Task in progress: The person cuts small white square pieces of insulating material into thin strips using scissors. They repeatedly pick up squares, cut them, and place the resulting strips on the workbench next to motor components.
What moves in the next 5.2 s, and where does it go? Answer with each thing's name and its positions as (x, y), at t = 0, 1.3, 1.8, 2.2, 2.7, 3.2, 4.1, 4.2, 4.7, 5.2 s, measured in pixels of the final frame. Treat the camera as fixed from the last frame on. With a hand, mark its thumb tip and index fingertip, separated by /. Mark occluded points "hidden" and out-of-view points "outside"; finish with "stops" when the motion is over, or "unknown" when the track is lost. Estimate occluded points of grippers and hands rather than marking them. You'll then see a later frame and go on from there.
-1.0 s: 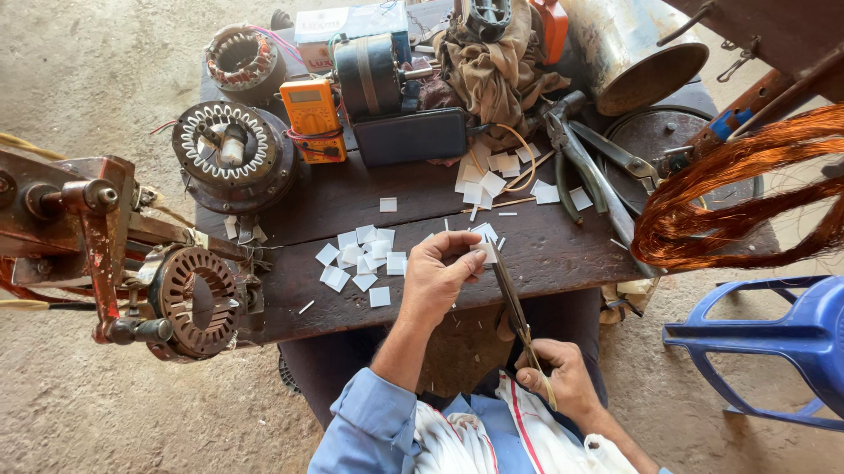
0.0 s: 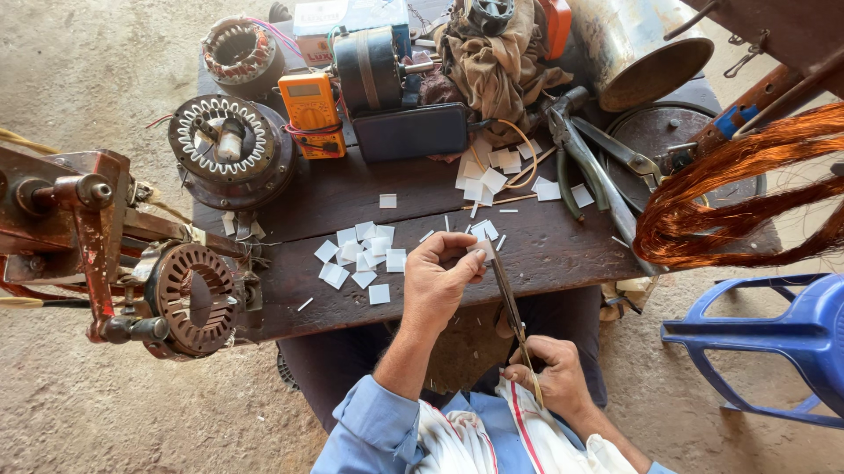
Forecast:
large metal scissors: (514, 316) (508, 321) (547, 303) (546, 305) (538, 308) (538, 306) (525, 320) (519, 321) (508, 318) (508, 319)
small white insulation square: (483, 250) (476, 265) (408, 265) (408, 265) (408, 265) (408, 265) (408, 265) (408, 265) hidden hidden
small white insulation square: (484, 230) (484, 230) (484, 230) hidden hidden hidden (471, 237) (478, 244) (470, 251) (469, 256)
left hand: (481, 252)/(478, 243) (474, 266)/(473, 256) (408, 252)/(396, 239) (467, 241)/(496, 217) (469, 245)/(489, 223) (489, 248)/(494, 212) (486, 240)/(488, 222) (483, 244)/(482, 219) (476, 253)/(470, 227) (477, 257)/(451, 212)
right hand: (501, 377)/(515, 367) (498, 374)/(513, 373) (531, 349)/(536, 355) (530, 352)/(536, 359) (527, 354)/(532, 361) (526, 355)/(530, 360) (519, 373)/(524, 367) (517, 377)/(521, 369) (504, 378)/(514, 366) (496, 377)/(513, 366)

